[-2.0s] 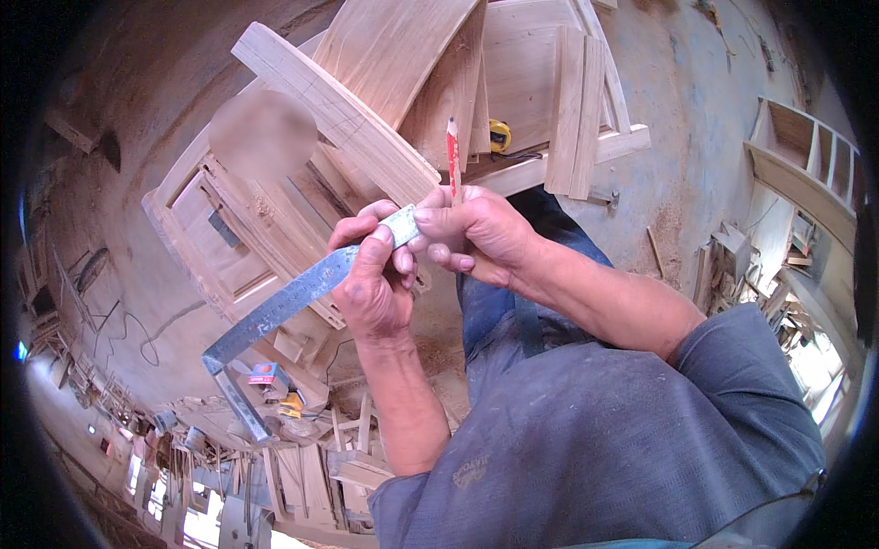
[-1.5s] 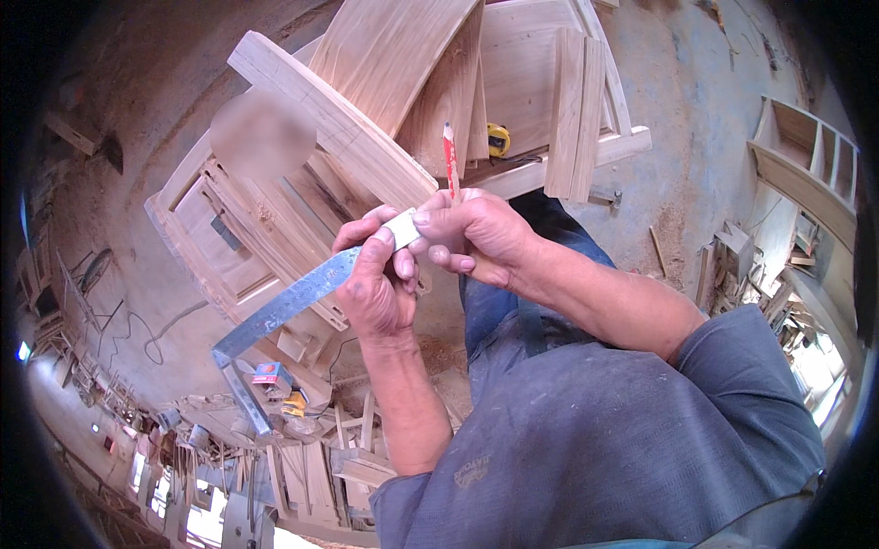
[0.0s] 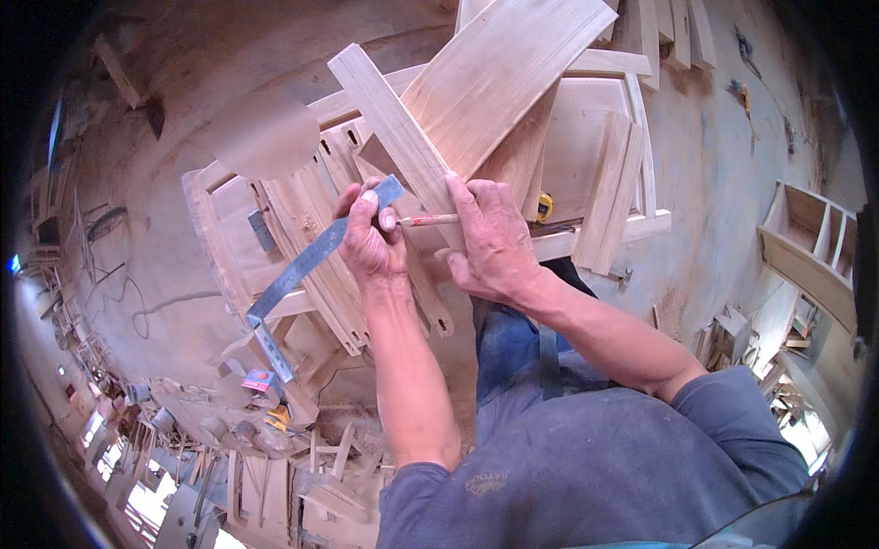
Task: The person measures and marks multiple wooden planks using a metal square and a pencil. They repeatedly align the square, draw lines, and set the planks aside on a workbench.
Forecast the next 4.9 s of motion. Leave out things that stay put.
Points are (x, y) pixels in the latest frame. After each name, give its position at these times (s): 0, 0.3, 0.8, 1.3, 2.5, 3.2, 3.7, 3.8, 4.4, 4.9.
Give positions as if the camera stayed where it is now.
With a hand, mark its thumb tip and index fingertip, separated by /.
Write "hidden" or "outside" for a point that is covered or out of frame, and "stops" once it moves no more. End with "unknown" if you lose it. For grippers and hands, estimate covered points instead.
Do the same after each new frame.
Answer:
metal try square: (299, 266) (307, 253) (311, 251) (313, 251) (325, 280) (316, 265) (310, 247) (310, 246) (307, 239) (327, 263)
red carpenter pencil: (437, 220) (453, 221) (452, 174) (467, 223) (484, 139) (432, 166) (442, 212) (445, 208) (421, 174) (451, 213)
short curved wooden plank: (409, 148) (408, 148) (414, 158) (414, 158) (439, 103) (451, 118) stops
short curved wooden plank: hidden (391, 161) (391, 168) (391, 168) (391, 168) (377, 166) (369, 171) stops
left hand: (368, 197)/(355, 185) (377, 183)/(360, 171) (378, 182)/(361, 171) (379, 184)/(361, 171) (377, 220)/(357, 207) (373, 197)/(352, 185) (365, 178)/(344, 168) (364, 177)/(344, 166) (364, 172)/(344, 159) (390, 204)/(368, 190)
right hand: (453, 250)/(460, 179) (467, 251)/(466, 185) (485, 232)/(456, 176) (447, 248)/(437, 202) (470, 171)/(469, 136) (446, 217)/(424, 187) (435, 229)/(420, 202) (428, 221)/(417, 196) (398, 176)/(396, 159) (432, 207)/(424, 189)

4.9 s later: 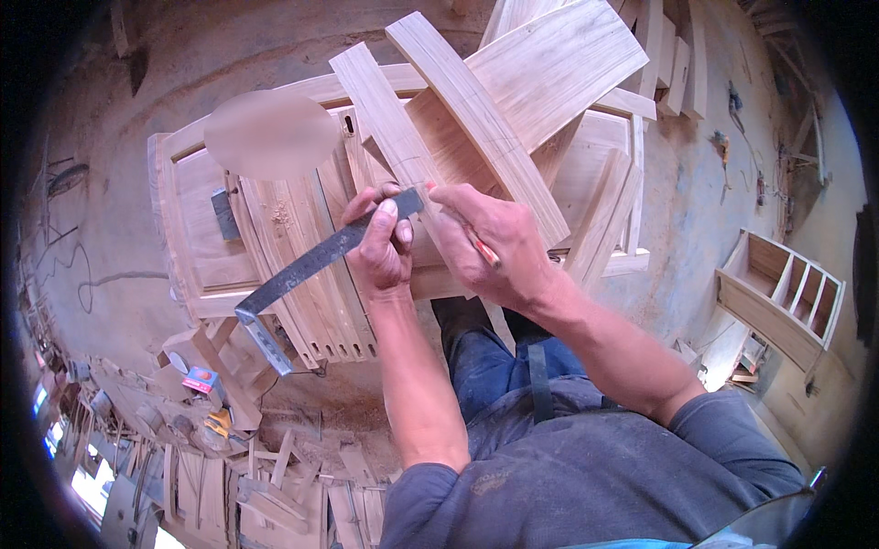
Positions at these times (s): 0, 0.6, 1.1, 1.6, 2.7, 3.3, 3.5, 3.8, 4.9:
metal try square: (302, 268) (291, 254) (284, 245) (282, 245) (305, 372) (269, 401) (277, 377) (280, 352) (290, 248)
red carpenter pencil: (467, 231) (456, 202) (454, 212) (427, 177) (404, 139) (500, 163) (484, 185) (477, 171) (465, 194)
short curved wooden plank: (481, 124) (481, 124) (481, 124) (481, 124) (481, 124) (463, 104) (481, 120) stops
short curved wooden plank: (411, 165) (394, 160) (398, 162) (398, 162) (396, 159) (449, 174) (435, 162) (431, 164) (413, 174)
left hand: (385, 208)/(364, 187) (355, 186)/(332, 168) (346, 170)/(321, 154) (345, 170)/(324, 152) (357, 308)/(327, 294) (295, 349)/(264, 338) (319, 321)/(286, 308) (335, 287)/(305, 269) (357, 174)/(331, 154)
right hand: (445, 220)/(440, 198) (444, 230)/(440, 185) (431, 230)/(423, 195) (410, 182)/(399, 155) (405, 176)/(411, 128) (504, 193)/(475, 172) (486, 217)/(469, 181) (468, 204)/(458, 165) (443, 196)/(433, 175)

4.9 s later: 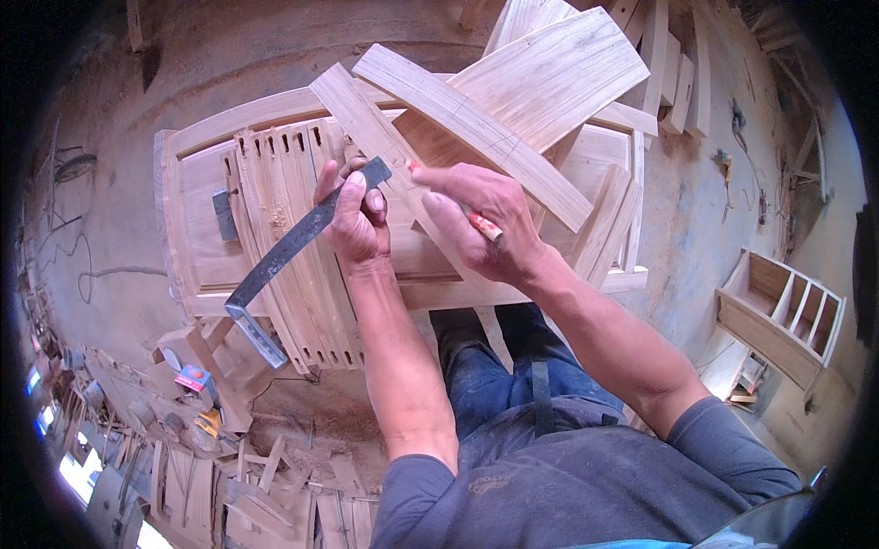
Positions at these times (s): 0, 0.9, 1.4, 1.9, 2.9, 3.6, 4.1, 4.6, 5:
metal try square: (284, 250) (282, 253) (348, 344) (292, 405) (351, 520) (262, 494) (244, 502) (247, 482) (276, 492)
red carpenter pencil: (456, 202) (422, 177) (511, 274) (529, 160) hidden hidden (256, 274) (354, 341) (447, 329)
short curved wooden plank: (478, 129) (478, 129) (478, 129) (460, 118) (468, 316) (246, 325) (211, 259) (221, 274) (221, 274)
short curved wooden plank: (401, 172) (401, 172) (401, 172) (401, 172) (447, 343) (235, 344) (205, 273) (209, 281) (212, 288)
left hand: (354, 180)/(329, 160) (356, 180)/(329, 156) (433, 290)/(409, 263) (376, 359)/(352, 337) (388, 478)/(367, 466) (298, 468)/(283, 449) (266, 474)/(259, 459) (288, 458)/(275, 439) (337, 469)/(321, 447)
right hand: (434, 204)/(425, 183) (408, 180)/(402, 165) (491, 273)/(486, 251) (501, 181)/(518, 141) (487, 352)/(496, 309) (282, 359)/(288, 323) (246, 299)/(254, 277) (342, 347)/(344, 333) (438, 336)/(442, 323)

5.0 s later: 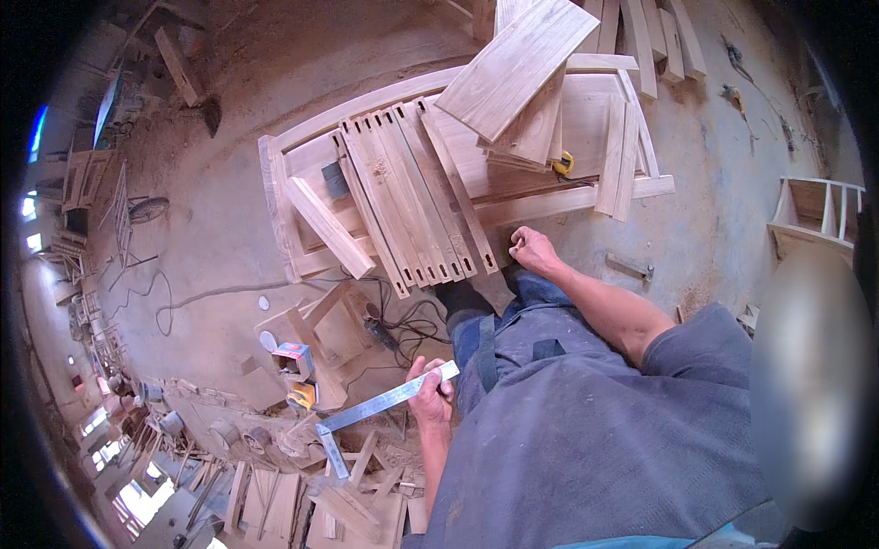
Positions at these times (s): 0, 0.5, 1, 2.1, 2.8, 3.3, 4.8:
metal try square: (371, 406) (355, 393) (341, 384) (350, 353) (348, 344) (344, 329) (579, 145)
red carpenter pencil: (518, 244) (503, 239) hidden hidden (498, 240) (493, 251) hidden
left hand: (434, 372)/(418, 357) (420, 356)/(406, 339) (388, 351)/(380, 336) (412, 337)/(402, 321) (415, 331)/(405, 316) (414, 323)/(405, 307) (369, 275)/(343, 278)
right hand: (511, 250)/(513, 241) (494, 245)/(501, 238) (488, 239)/(494, 228) (482, 251)/(497, 237) (489, 246)/(501, 231) (486, 250)/(491, 246) (611, 194)/(609, 192)

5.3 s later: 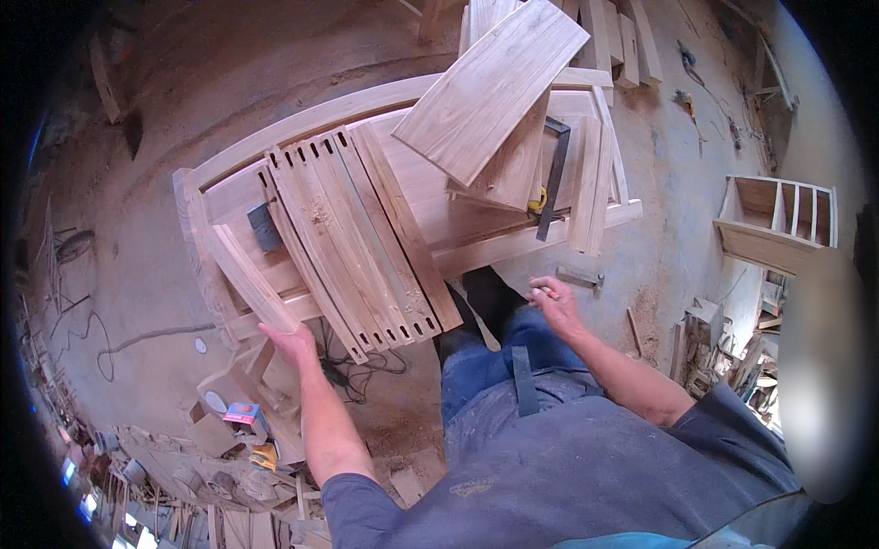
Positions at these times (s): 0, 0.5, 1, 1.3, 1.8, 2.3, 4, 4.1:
red carpenter pencil: (541, 291) (513, 302) (481, 315) (499, 296) (502, 298) hidden hidden hidden
short curved wooden plank: (251, 284) (266, 296) stops
long mortised wooden rail: (408, 226) (408, 226) (414, 232) (433, 237) (453, 241) (432, 214) (441, 221) (441, 221)
long mortised wooden rail: (387, 231) (387, 231) (387, 231) (387, 231) (387, 231) (387, 231) (410, 222) (412, 223)
left hand: (298, 323)/(261, 324) (423, 280)/(387, 269) (441, 289)/(412, 270) (465, 288)/(443, 265) (450, 305)/(454, 302) (442, 318)/(445, 323) (487, 311)/(471, 303) (484, 305)/(463, 300)
right hand: (534, 291)/(530, 284) (452, 319)/(454, 310) (476, 319)/(470, 313) (486, 310)/(483, 293) (491, 317)/(464, 305) (490, 280)/(494, 272) (522, 299)/(520, 291) (522, 299)/(520, 291)

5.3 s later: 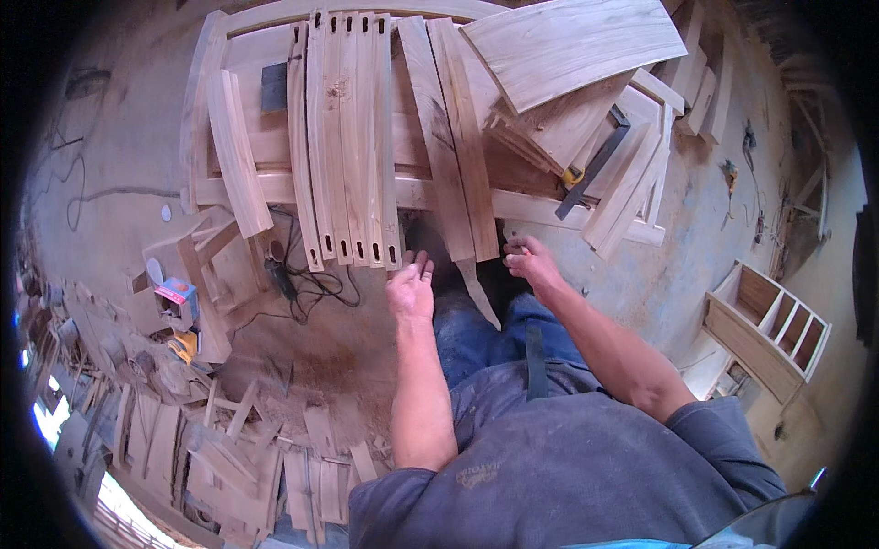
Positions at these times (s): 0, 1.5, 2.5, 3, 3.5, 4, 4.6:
long mortised wooden rail: (387, 141) (448, 153) (558, 64) stops
long mortised wooden rail: (369, 140) (369, 140) (369, 140) (369, 140) (382, 135) (390, 132) (394, 118)
left hand: (410, 265)/(403, 250) (430, 254)/(407, 233) (478, 151)/(450, 136) (361, 252)/(347, 256) (380, 254)/(394, 246) (389, 259)/(406, 249) (412, 251)/(377, 235)
right hand: (508, 257)/(506, 243) (473, 265)/(459, 221) (534, 209)/(534, 196) (518, 243)/(514, 225) (509, 245)/(504, 231) (504, 245)/(501, 234) (513, 248)/(511, 235)

